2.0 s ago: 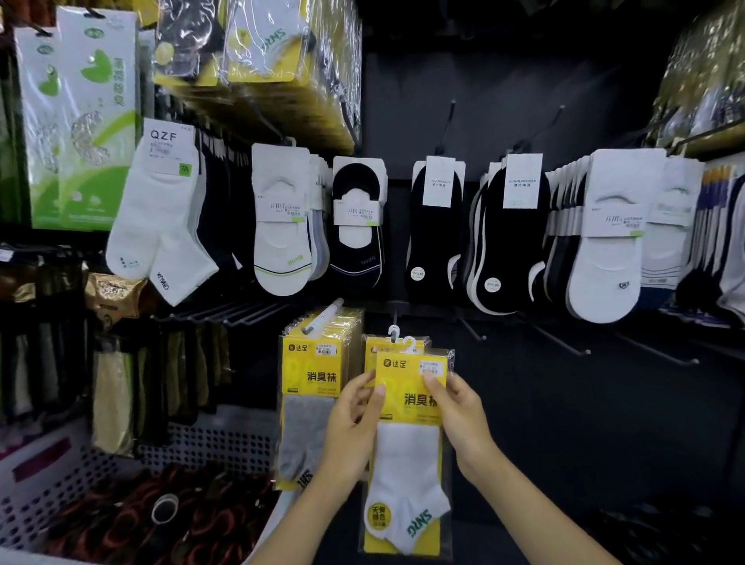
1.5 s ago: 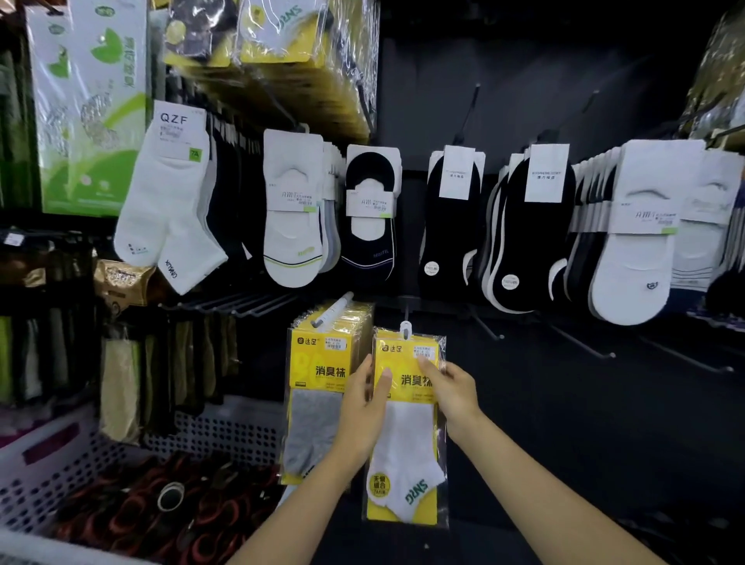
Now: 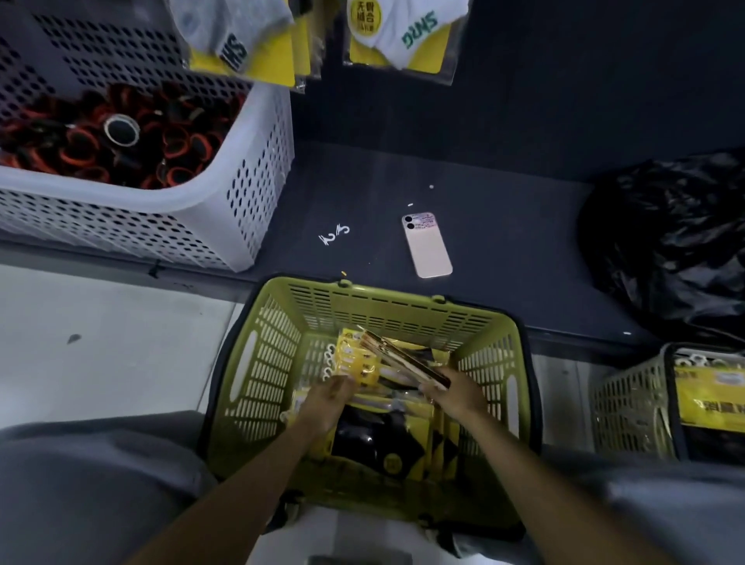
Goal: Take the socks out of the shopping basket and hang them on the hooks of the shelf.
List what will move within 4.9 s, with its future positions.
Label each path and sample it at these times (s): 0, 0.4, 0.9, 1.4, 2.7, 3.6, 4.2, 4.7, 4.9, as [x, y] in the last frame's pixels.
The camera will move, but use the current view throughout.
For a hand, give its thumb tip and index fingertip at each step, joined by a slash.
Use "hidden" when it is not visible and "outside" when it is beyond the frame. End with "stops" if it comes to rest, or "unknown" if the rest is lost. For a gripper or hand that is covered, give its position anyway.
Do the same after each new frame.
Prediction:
gray socks in yellow pack: [402, 359] [386, 351] [373, 308] [395, 127] outside outside hidden hidden hidden
white socks in yellow pack: hidden hidden hidden [280, 121] outside outside outside outside hidden
left hand: [351, 375]/[353, 380] [354, 347]/[360, 351] [358, 256]/[359, 245] outside outside outside outside outside outside
right hand: [418, 383]/[437, 367] [398, 350]/[428, 365] [407, 257]/[420, 220] outside outside outside outside outside outside

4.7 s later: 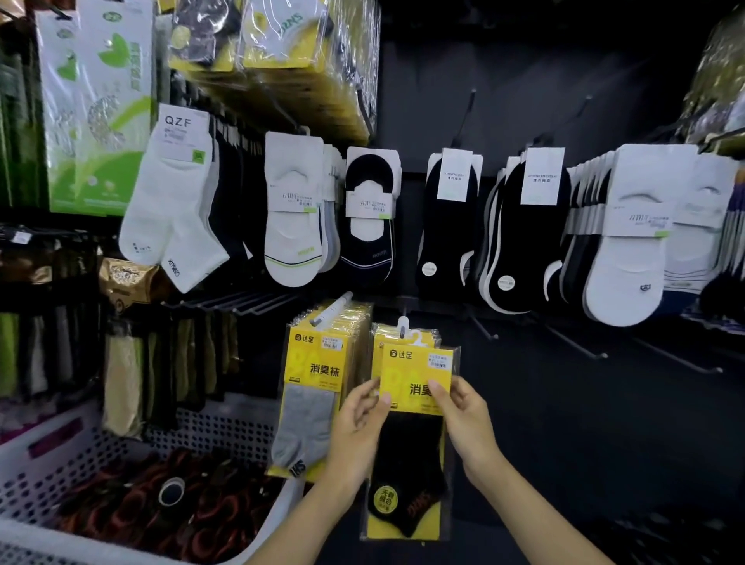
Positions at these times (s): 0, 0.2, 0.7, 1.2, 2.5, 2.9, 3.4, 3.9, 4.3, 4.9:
black socks in yellow pack: [410, 440] [406, 434] [404, 382] [403, 365] [403, 358] stops
black socks in yellow pack: hidden hidden hidden hidden outside outside outside outside [397, 524] [406, 426]
gray socks in yellow pack: hidden hidden hidden hidden hidden hidden hidden hidden [333, 534] [308, 450]
left hand: [392, 397]/[384, 377] [384, 394]/[371, 373] [390, 360]/[377, 343] [396, 371]/[380, 356] outside outside outside [380, 530]/[371, 520] [334, 448]/[339, 480] [289, 380]/[258, 433]
right hand: [430, 380]/[425, 374] [419, 372]/[414, 369] [412, 347]/[410, 356] [422, 371]/[430, 369] outside outside outside [439, 552]/[437, 526] [418, 448]/[407, 447] [419, 372]/[414, 377]

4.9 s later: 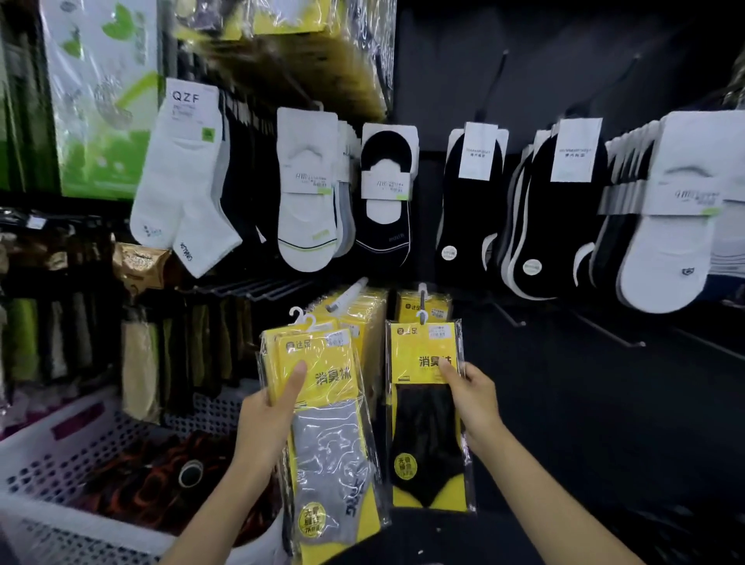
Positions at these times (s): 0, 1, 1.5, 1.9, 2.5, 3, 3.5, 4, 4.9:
black socks in yellow pack: [427, 416] [423, 325] [423, 325] hidden hidden hidden hidden hidden hidden
gray socks in yellow pack: [329, 443] [424, 469] [426, 429] [424, 396] [426, 329] [426, 329] hidden hidden hidden
black socks in yellow pack: hidden [352, 458] [322, 438] [342, 449] [425, 460] [427, 424] [418, 391] [418, 391] hidden
dark gray socks in yellow pack: hidden hidden hidden hidden [361, 458] [332, 439] [342, 443] [425, 447] [422, 365]
left hand: [306, 367]/[276, 422] [350, 386]/[329, 442] [305, 367]/[301, 411] [331, 374]/[334, 413] [354, 368]/[341, 418] [312, 353]/[305, 414] [326, 361]/[347, 392] [402, 368]/[408, 360] [411, 335]/[393, 323]
right hand: [439, 360]/[434, 365] [432, 393]/[425, 390] [449, 360]/[439, 363] [451, 363]/[462, 367] [447, 373]/[435, 366] [441, 345]/[434, 339] [454, 371]/[462, 369] [442, 365]/[434, 358] [439, 337]/[440, 344]

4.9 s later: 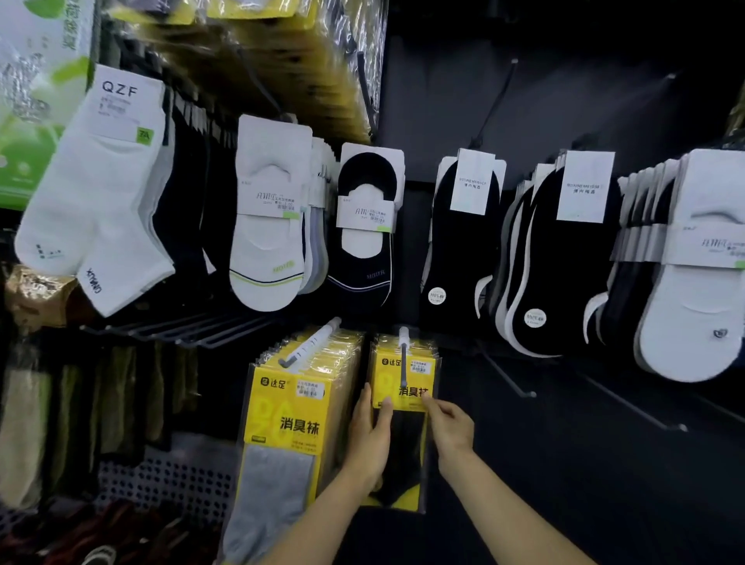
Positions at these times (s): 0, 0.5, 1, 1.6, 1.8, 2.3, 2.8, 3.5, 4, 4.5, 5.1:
dark gray socks in yellow pack: [400, 429] [401, 397] [401, 397] [401, 397] [401, 397] [401, 397] [401, 397] [401, 397] [401, 397] hidden hidden
black socks in yellow pack: hidden hidden outside outside outside outside outside outside [424, 552] [403, 489] [413, 402]
black socks in yellow pack: hidden hidden hidden hidden hidden hidden hidden outside [247, 562] [257, 559] outside
left hand: [389, 394]/[368, 375] [391, 531]/[369, 490] outside outside outside outside outside outside [231, 454]/[246, 456] [236, 448]/[254, 444] [337, 495]/[338, 472]
right hand: [422, 394]/[423, 402] [445, 525]/[443, 512] outside outside outside outside outside outside [447, 449]/[440, 441] [425, 432]/[426, 442] [390, 488]/[397, 485]

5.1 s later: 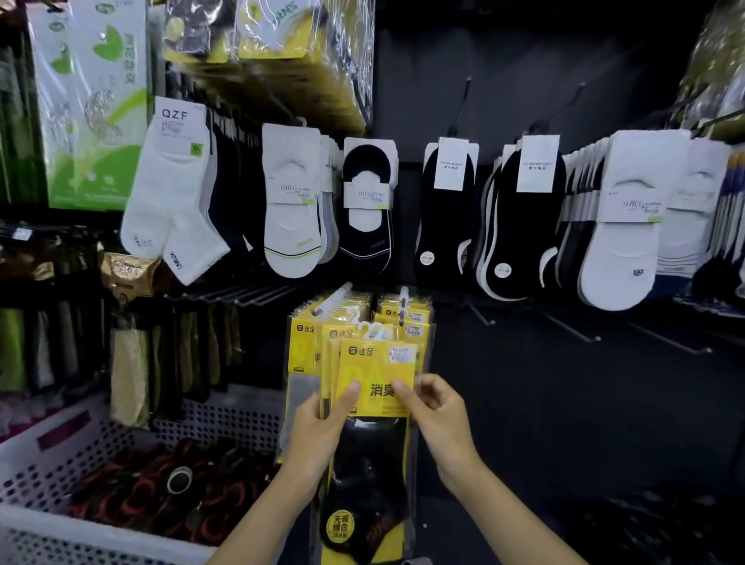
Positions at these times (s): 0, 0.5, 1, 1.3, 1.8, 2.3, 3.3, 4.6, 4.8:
black socks in yellow pack: [372, 448] [404, 434] [400, 419] [401, 392] [408, 349] hidden hidden hidden hidden
dark gray socks in yellow pack: hidden [318, 434] [298, 427] [311, 430] [357, 455] [404, 425] [417, 376] hidden hidden
black socks in yellow pack: hidden [273, 341] [247, 336] [264, 335] [326, 371] [306, 407] [369, 415] [402, 365] [404, 361]
left hand: [358, 384]/[358, 379] [297, 368]/[284, 411] [273, 357]/[252, 401] [288, 359]/[268, 403] [349, 386]/[351, 386] [292, 363]/[277, 405] [364, 368]/[357, 393] [396, 343]/[371, 328] [395, 356]/[368, 342]
right hand: [393, 383]/[399, 386] [431, 375]/[424, 370] [425, 361]/[420, 360] [424, 359]/[426, 361] [393, 384]/[388, 378] [430, 351]/[425, 343] [410, 353]/[401, 351] [416, 336]/[414, 346] [426, 362]/[426, 366]

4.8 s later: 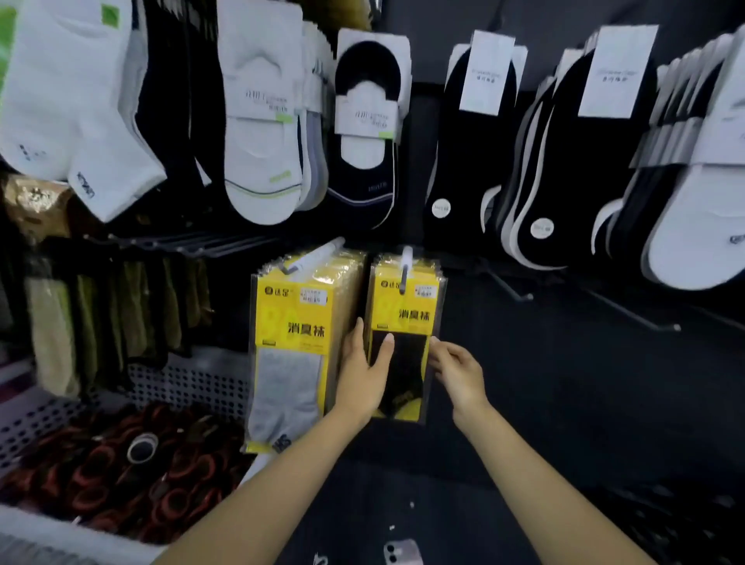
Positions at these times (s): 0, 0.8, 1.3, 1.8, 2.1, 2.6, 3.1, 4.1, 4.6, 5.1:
black socks in yellow pack: [403, 344] [394, 474] [394, 474] [394, 474] [394, 474] [394, 474] [394, 474] hidden hidden hidden
black socks in yellow pack: hidden outside outside outside outside [405, 530] [416, 527] [391, 377] [401, 350] [401, 350]
black socks in yellow pack: hidden hidden hidden hidden hidden [299, 493] [330, 474] [262, 408] [306, 422] [361, 443]
bunch of yellow sock packs: hidden hidden hidden hidden hidden hidden [354, 342] [246, 258] [274, 306] [302, 356]
left hand: [390, 332]/[358, 312] outside outside outside outside [381, 506]/[378, 485] [388, 470]/[374, 434] [253, 334]/[261, 322] [297, 352]/[306, 338] [317, 369]/[326, 352]
right hand: [429, 340]/[428, 345] outside outside outside outside outside/[481, 532] [435, 427]/[434, 397] [419, 327]/[413, 340] [401, 353]/[385, 351] [397, 364]/[399, 344]

